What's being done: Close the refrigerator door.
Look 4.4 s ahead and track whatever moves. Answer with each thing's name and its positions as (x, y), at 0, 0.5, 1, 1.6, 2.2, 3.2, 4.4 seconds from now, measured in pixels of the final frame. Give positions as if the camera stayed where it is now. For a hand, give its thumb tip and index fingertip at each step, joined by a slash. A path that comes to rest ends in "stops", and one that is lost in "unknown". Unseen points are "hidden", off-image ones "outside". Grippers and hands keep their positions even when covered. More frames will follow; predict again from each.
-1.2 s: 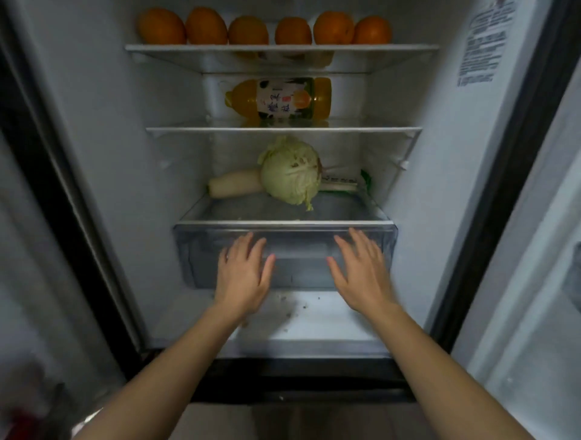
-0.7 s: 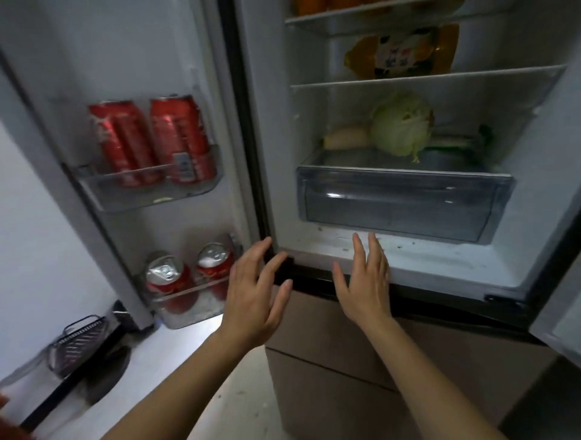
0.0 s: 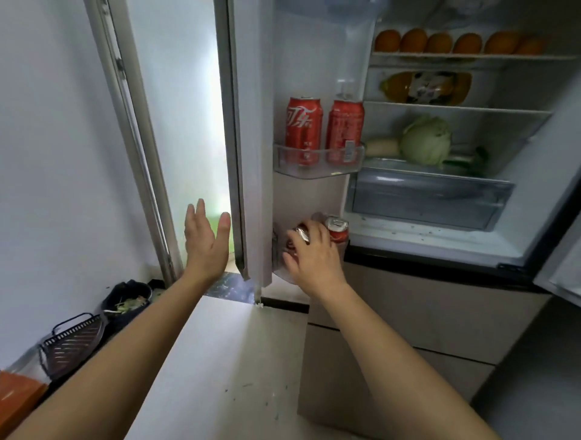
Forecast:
fridge door with can racks and torn white paper: (292, 136) (318, 144) (393, 145) (377, 140) (389, 141) stops
fridge door with empty racks and one paper sheet: (565, 263) (565, 263) (565, 263) (565, 263) (565, 263) outside outside
left hand: (224, 214)/(199, 199) (270, 188)/(263, 179) (429, 214)/(395, 179) (435, 227)/(431, 193) (432, 224)/(431, 193) outside (415, 223)/(414, 191)
right hand: (286, 253)/(290, 235) (361, 267)/(361, 249) (432, 286)/(444, 260) (547, 307)/outside (563, 318)/outside outside (458, 226)/(482, 203)

